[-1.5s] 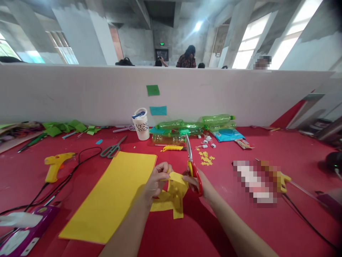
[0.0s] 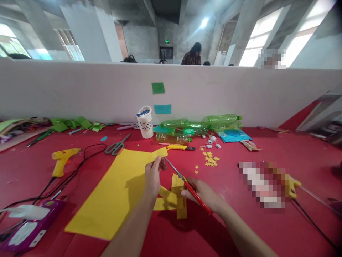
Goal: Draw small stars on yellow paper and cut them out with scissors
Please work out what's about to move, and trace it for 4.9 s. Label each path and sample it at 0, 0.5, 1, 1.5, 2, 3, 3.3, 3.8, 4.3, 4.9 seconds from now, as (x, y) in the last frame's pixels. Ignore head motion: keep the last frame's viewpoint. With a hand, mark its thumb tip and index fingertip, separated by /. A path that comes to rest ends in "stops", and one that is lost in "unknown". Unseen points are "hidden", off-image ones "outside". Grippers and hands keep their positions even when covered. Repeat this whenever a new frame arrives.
yellow paper strip with star-shaped holes: (158, 154) (165, 158) (164, 158) (164, 157) (163, 157) (163, 157) (161, 157) (160, 160) stops
left hand: (150, 158)/(153, 162) (156, 161)/(158, 170) (156, 161)/(158, 170) (156, 161)/(158, 169) (155, 160)/(158, 167) (156, 161)/(158, 167) (150, 160)/(153, 166) (156, 160)/(158, 170) (156, 159)/(159, 166) (155, 160)/(158, 169)
right hand: (171, 194)/(180, 193) (171, 192)/(177, 195) (172, 187)/(178, 193) (173, 185)/(179, 193) (172, 185)/(178, 193) (172, 185)/(178, 193) (172, 185)/(178, 193) (172, 185)/(176, 196) stops

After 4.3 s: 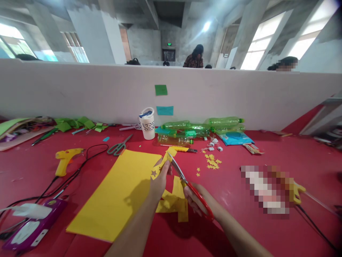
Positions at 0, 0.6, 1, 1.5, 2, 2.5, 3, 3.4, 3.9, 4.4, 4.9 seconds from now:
yellow paper strip with star-shaped holes: (163, 162) (162, 162) (161, 157) (160, 159) (161, 158) (158, 150) (160, 149) (160, 150) (161, 150) (161, 150) (159, 152)
left hand: (158, 161)/(161, 168) (158, 162)/(160, 171) (152, 160)/(155, 166) (152, 160)/(156, 169) (155, 161)/(157, 171) (153, 160)/(155, 165) (154, 161)/(155, 166) stops

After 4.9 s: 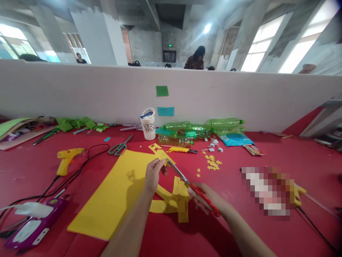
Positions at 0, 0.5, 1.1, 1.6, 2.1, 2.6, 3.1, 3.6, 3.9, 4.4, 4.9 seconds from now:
yellow paper strip with star-shaped holes: (160, 153) (163, 160) (164, 160) (164, 160) (162, 159) (163, 150) (164, 152) (169, 151) stops
right hand: (177, 191)/(183, 199) (174, 191)/(177, 199) (173, 189)/(175, 199) (172, 189)/(175, 199) (173, 188)/(176, 199) (171, 195)/(179, 201) (174, 190)/(180, 201) stops

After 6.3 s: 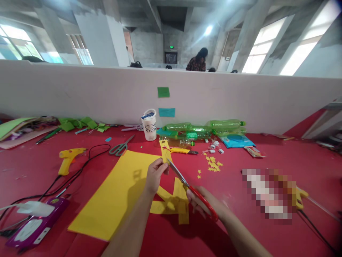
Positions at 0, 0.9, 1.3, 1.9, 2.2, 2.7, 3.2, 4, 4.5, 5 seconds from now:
yellow paper strip with star-shaped holes: (166, 152) (173, 154) (174, 154) (177, 164) (177, 165) (176, 166) (176, 167) (177, 163) (174, 155) (173, 158)

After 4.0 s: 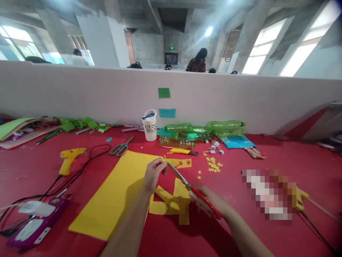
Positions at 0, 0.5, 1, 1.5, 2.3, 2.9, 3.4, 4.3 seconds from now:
red-handled scissors: (191, 188) (191, 189) (190, 189) (190, 188) (188, 187) (194, 183) (198, 175) (191, 187)
yellow paper strip with star-shaped holes: (178, 163) (174, 156) (174, 159) (173, 158) (174, 177) stops
small yellow paper star: hidden hidden hidden hidden (167, 166) (186, 186) (188, 185) (167, 160)
left hand: (155, 164)/(154, 170) (156, 165)/(156, 171) (155, 166)/(155, 171) (155, 167)/(154, 172) (159, 170)/(157, 175) (171, 195)/(173, 199) (176, 184)/(176, 190) (155, 163)/(156, 167)
right hand: (177, 195)/(184, 202) (175, 196)/(182, 202) (176, 195)/(183, 204) (176, 195)/(182, 203) (171, 191)/(179, 199) (177, 191)/(180, 192) (179, 183)/(184, 187) (175, 200)/(181, 202)

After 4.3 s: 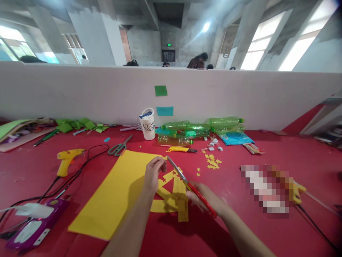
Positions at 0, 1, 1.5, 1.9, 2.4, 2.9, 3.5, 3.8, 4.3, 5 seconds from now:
left hand: (153, 161)/(154, 165) (153, 162)/(154, 167) (153, 162)/(154, 167) (152, 161)/(154, 168) (152, 162)/(154, 167) (153, 161)/(154, 167) (152, 161)/(153, 167) (152, 161)/(153, 167) (154, 164)/(155, 171) (154, 164)/(154, 173)
right hand: (173, 198)/(180, 199) (171, 193)/(178, 200) (171, 193)/(178, 199) (171, 191)/(179, 199) (171, 190)/(179, 199) (171, 190)/(179, 198) (170, 193)/(180, 199) (171, 192)/(180, 199) (173, 190)/(180, 198) (172, 189)/(178, 200)

